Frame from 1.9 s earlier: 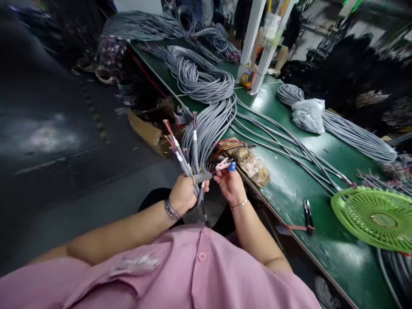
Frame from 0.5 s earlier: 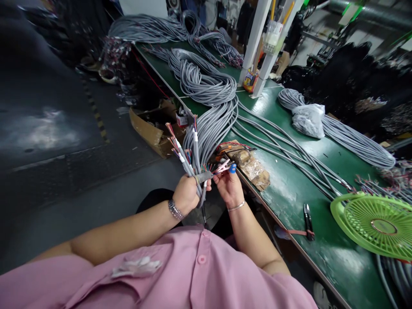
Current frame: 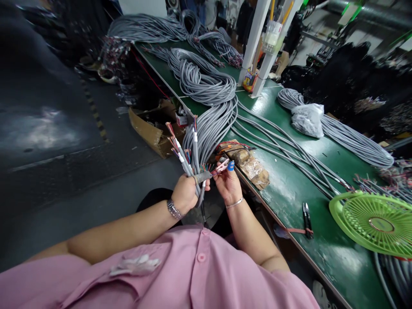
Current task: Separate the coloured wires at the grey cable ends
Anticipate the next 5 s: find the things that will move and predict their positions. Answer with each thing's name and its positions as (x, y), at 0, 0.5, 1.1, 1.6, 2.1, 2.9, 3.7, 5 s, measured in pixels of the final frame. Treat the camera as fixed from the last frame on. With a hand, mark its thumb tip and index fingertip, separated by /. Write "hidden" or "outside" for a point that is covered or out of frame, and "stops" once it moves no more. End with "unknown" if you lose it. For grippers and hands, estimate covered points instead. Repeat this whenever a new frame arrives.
left hand: (210, 174)/(207, 175) (207, 175)/(204, 178) (209, 172)/(206, 174) (209, 173)/(206, 174) (205, 172)/(202, 173) (209, 170)/(207, 171) (206, 172)/(203, 174) (210, 186)/(208, 184)
right hand: (229, 162)/(223, 162) (235, 163)/(224, 166) (229, 165)/(224, 164) (230, 166)/(224, 165) (231, 165)/(224, 165) (229, 166)/(225, 165) (222, 171)/(219, 169) (210, 179)/(210, 180)

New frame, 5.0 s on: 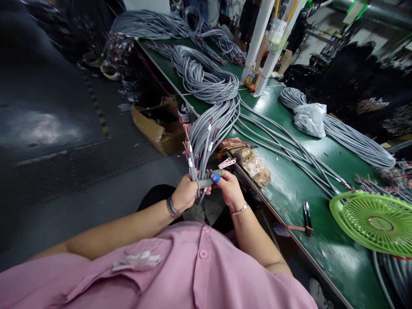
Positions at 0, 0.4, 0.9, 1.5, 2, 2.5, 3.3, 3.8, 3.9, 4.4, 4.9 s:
left hand: (213, 182)/(210, 180) (212, 179)/(209, 176) (215, 168)/(212, 168) (216, 172)/(212, 172) (216, 173)/(212, 172) (211, 182)/(210, 179) (211, 181)/(209, 178) (211, 182)/(210, 178) (211, 181)/(210, 177) (211, 176)/(209, 176) (216, 175)/(214, 174)
right hand: (213, 176)/(213, 177) (219, 174)/(218, 176) (234, 160)/(227, 164) (234, 159)/(228, 164) (236, 160)/(227, 164) (212, 175)/(211, 175) (215, 174)/(215, 177) (213, 174)/(213, 177) (214, 174)/(215, 178) (234, 166)/(223, 171) (234, 159)/(226, 163)

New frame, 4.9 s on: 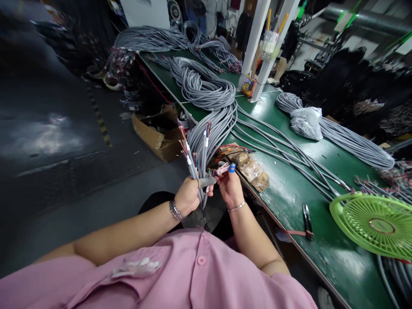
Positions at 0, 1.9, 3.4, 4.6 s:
bundle of grey cables with coloured wire ends: (198, 168) (177, 179) (161, 182) (177, 177)
left hand: (213, 181)/(211, 180) (196, 190)/(196, 186) (177, 193)/(181, 188) (187, 186)/(198, 180)

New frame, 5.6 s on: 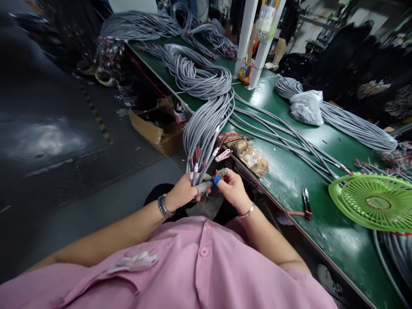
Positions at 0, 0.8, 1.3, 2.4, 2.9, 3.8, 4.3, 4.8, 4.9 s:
bundle of grey cables with coloured wire ends: (198, 170) (195, 165) (193, 165) (194, 164) (194, 158) stops
left hand: (211, 186)/(208, 191) (209, 177)/(207, 182) (208, 175)/(207, 180) (208, 174)/(207, 180) (209, 170)/(205, 177) (214, 168)/(210, 174) (210, 168)/(208, 174) stops
right hand: (213, 180)/(216, 180) (208, 170)/(211, 170) (211, 170)/(212, 172) (212, 170)/(214, 173) (230, 153)/(219, 161) (232, 151)/(222, 154) (231, 153)/(222, 155) (232, 152)/(222, 154) (235, 152)/(222, 155)

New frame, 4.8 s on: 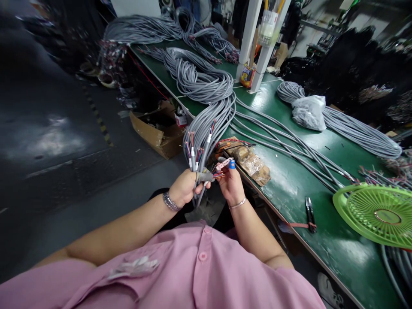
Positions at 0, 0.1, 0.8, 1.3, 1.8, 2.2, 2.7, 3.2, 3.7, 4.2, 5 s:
bundle of grey cables with coloured wire ends: (198, 165) (196, 166) (196, 165) (190, 165) (193, 165) (192, 167) (196, 176) (193, 173) (190, 172) (188, 170) (198, 166)
left hand: (212, 176)/(209, 183) (211, 177)/(208, 183) (211, 175)/(209, 181) (206, 176)/(206, 183) (208, 175)/(208, 181) (208, 179)/(207, 185) (210, 190)/(208, 194) (209, 185)/(207, 190) (207, 183)/(206, 188) (203, 181)/(204, 185) (212, 179)/(211, 185)
right hand: (233, 160)/(223, 162) (236, 160)/(223, 163) (232, 159)/(222, 161) (232, 162)/(223, 164) (232, 158)/(222, 160) (231, 164)/(218, 169) (210, 181)/(213, 183) (214, 184)/(214, 182) (211, 179)/(213, 181) (210, 181)/(213, 184) (232, 160)/(221, 164)

